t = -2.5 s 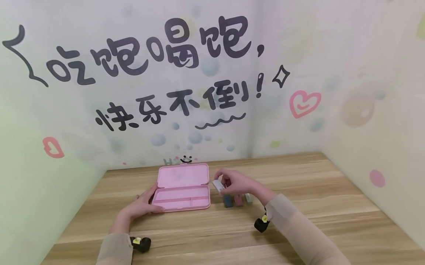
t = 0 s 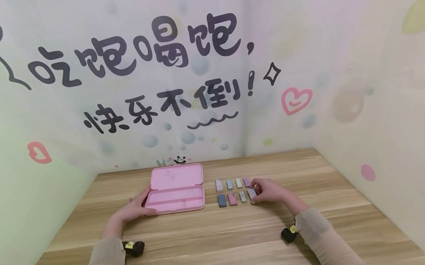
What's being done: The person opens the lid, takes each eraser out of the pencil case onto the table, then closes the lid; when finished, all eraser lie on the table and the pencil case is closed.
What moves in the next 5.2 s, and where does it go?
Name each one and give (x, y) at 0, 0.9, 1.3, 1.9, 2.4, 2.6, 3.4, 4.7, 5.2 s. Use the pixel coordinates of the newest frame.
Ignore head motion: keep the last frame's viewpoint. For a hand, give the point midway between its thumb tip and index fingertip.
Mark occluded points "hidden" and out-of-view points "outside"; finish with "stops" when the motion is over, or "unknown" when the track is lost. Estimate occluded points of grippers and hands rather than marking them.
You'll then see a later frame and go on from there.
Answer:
pink pencil case: (176, 190) (176, 190) (176, 190) (176, 190) (176, 190) (176, 189) (175, 189) (173, 198) (174, 198)
right hand: (250, 195) (234, 176) (216, 158) (205, 154) (199, 161) (197, 162) (191, 160) (186, 190) (187, 196)

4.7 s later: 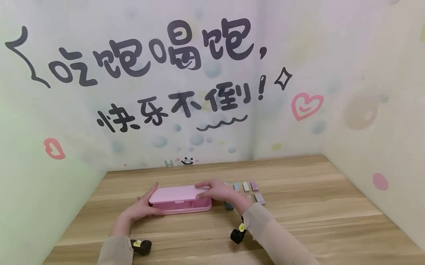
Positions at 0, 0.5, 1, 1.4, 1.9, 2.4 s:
right hand: (194, 191) (195, 197) stops

